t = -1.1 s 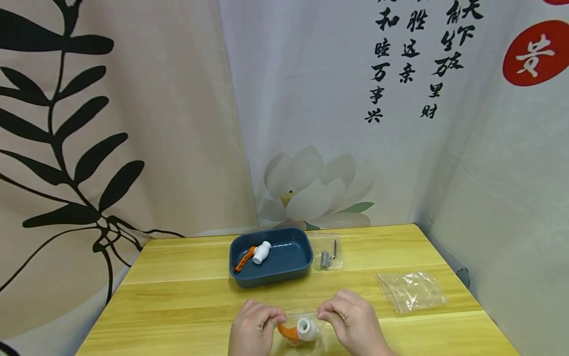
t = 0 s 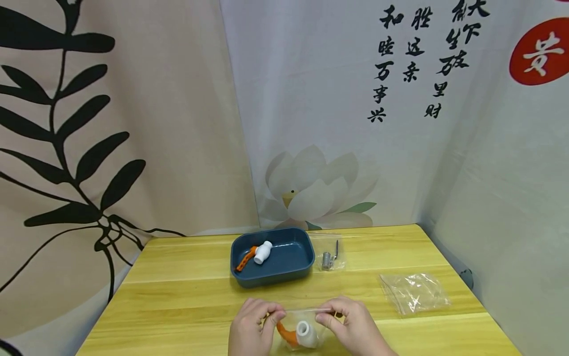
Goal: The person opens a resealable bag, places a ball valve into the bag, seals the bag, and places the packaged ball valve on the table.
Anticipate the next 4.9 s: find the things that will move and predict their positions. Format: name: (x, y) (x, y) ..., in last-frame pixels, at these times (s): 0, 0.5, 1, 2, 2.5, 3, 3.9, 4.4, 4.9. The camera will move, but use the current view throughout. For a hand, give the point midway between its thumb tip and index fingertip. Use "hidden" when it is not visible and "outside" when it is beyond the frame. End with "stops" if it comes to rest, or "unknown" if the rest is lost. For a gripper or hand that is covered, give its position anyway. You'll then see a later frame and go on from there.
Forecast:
clear resealable bag containing a white and orange ball valve: (302, 332) (300, 332) (301, 332) (305, 332) (312, 329) (321, 325) (335, 312) (354, 280) (364, 259)
left hand: (280, 312) (278, 310) (274, 308) (276, 311) (270, 309) (271, 315) (275, 332) stops
right hand: (309, 315) (305, 324) (308, 322) (310, 321) (315, 316) (319, 313) (334, 299) (355, 267) (364, 245)

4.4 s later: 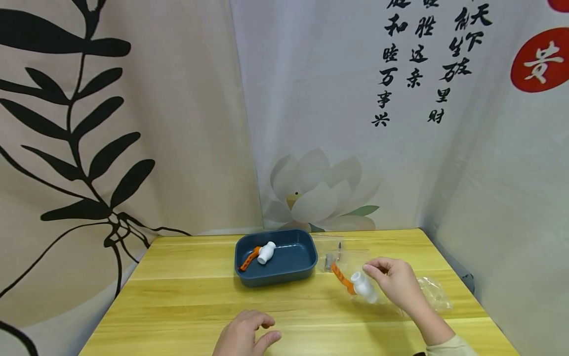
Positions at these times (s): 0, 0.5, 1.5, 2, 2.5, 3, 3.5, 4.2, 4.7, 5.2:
clear resealable bag containing a white and orange ball valve: (357, 281) (366, 261) (363, 253) stops
right hand: (358, 268) (367, 247) (367, 241) (370, 245) unknown

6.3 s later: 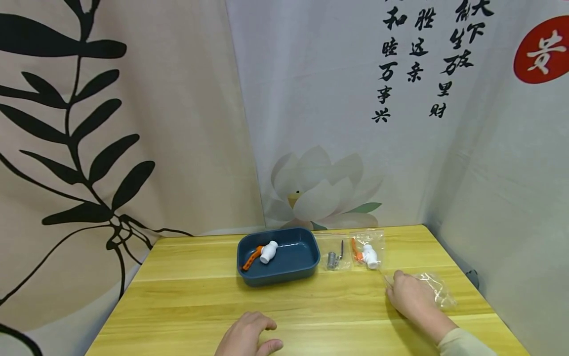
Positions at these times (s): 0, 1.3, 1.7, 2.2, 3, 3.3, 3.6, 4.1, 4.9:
clear resealable bag: (425, 292) (376, 307) (342, 314) (320, 320) (312, 324) (313, 325) (308, 326) (311, 319) (310, 322)
left hand: (275, 335) (276, 335) (299, 322) (312, 317) (300, 317) (299, 320) (298, 328) (280, 334) (292, 335)
right hand: (389, 286) (358, 293) (326, 298) (305, 299) (311, 308) (310, 321) (307, 318) (323, 331) (316, 333)

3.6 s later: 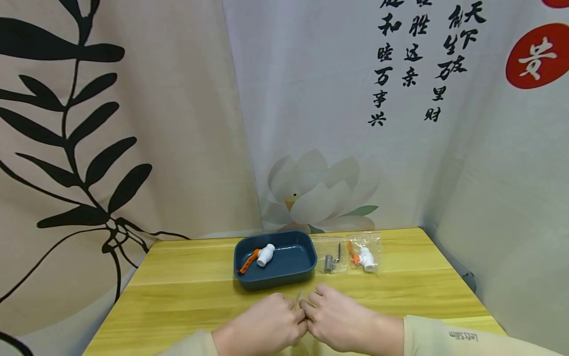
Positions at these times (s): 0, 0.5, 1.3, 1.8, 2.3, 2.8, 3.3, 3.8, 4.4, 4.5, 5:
clear resealable bag: (302, 328) (305, 325) (304, 327) (304, 325) (302, 327) (301, 326) (307, 325) (315, 316) stops
left hand: (294, 331) (276, 337) (289, 338) (283, 334) (282, 339) (284, 335) (289, 328) (258, 278) (249, 258) stops
right hand: (303, 321) (320, 334) (313, 336) (327, 329) (313, 321) (314, 319) (319, 319) (322, 314) (326, 316) stops

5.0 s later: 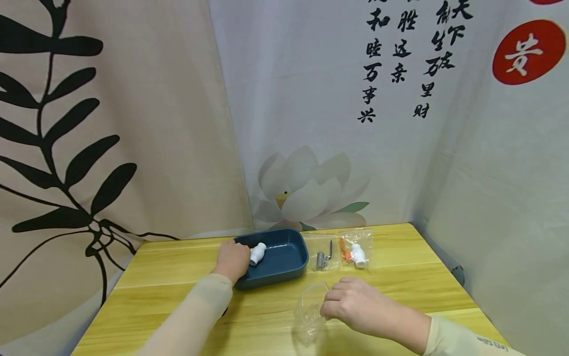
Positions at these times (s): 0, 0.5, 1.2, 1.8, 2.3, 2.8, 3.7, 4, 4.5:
white ball valve with orange handle: (256, 254) (257, 253) (261, 257) (262, 257) (266, 254) (266, 254) (233, 257) (226, 257) (233, 260)
left hand: (238, 259) (242, 258) (243, 256) (241, 257) (246, 250) (252, 242) (218, 240) (208, 239) (214, 240)

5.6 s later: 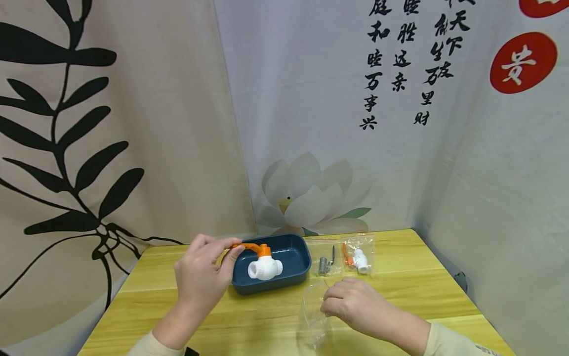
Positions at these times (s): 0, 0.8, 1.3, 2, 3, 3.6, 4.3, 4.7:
white ball valve with orange handle: (263, 264) (278, 269) (289, 278) (304, 292) (306, 298) (302, 307) (307, 316) (309, 318)
left hand: (237, 243) (249, 248) (259, 255) (279, 268) (289, 275) (295, 283) (302, 290) (305, 294)

